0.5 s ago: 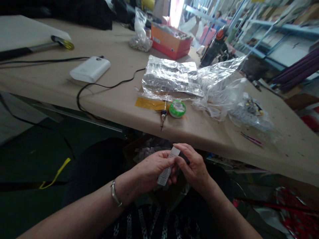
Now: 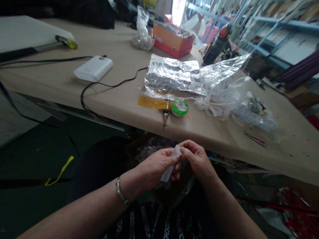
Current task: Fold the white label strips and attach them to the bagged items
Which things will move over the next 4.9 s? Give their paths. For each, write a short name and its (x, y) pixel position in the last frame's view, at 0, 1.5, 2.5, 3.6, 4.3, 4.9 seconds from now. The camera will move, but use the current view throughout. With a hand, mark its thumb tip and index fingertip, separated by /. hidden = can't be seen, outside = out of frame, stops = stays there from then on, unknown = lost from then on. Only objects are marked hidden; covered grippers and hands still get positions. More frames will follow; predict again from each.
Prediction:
white label strips: (171, 164) (165, 153) (171, 168) (168, 160) (163, 166) (161, 140)
left hand: (184, 155)/(183, 163) (168, 144)/(170, 143) (185, 156)/(184, 159) (173, 149)/(176, 149) (174, 151)/(174, 159) (161, 137)/(164, 139)
right hand: (180, 149)/(178, 150) (170, 163)/(173, 162) (176, 156)/(170, 148) (169, 177)/(175, 150) (170, 147)/(171, 149) (165, 136)/(166, 139)

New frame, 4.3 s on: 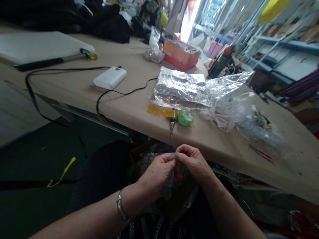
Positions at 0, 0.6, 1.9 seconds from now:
white label strips: (169, 174) (168, 147) (170, 140)
left hand: (181, 159)/(180, 167) (169, 144)/(171, 147) (168, 138)/(171, 141)
right hand: (176, 155)/(177, 157) (172, 144)/(172, 147) (173, 139)/(172, 141)

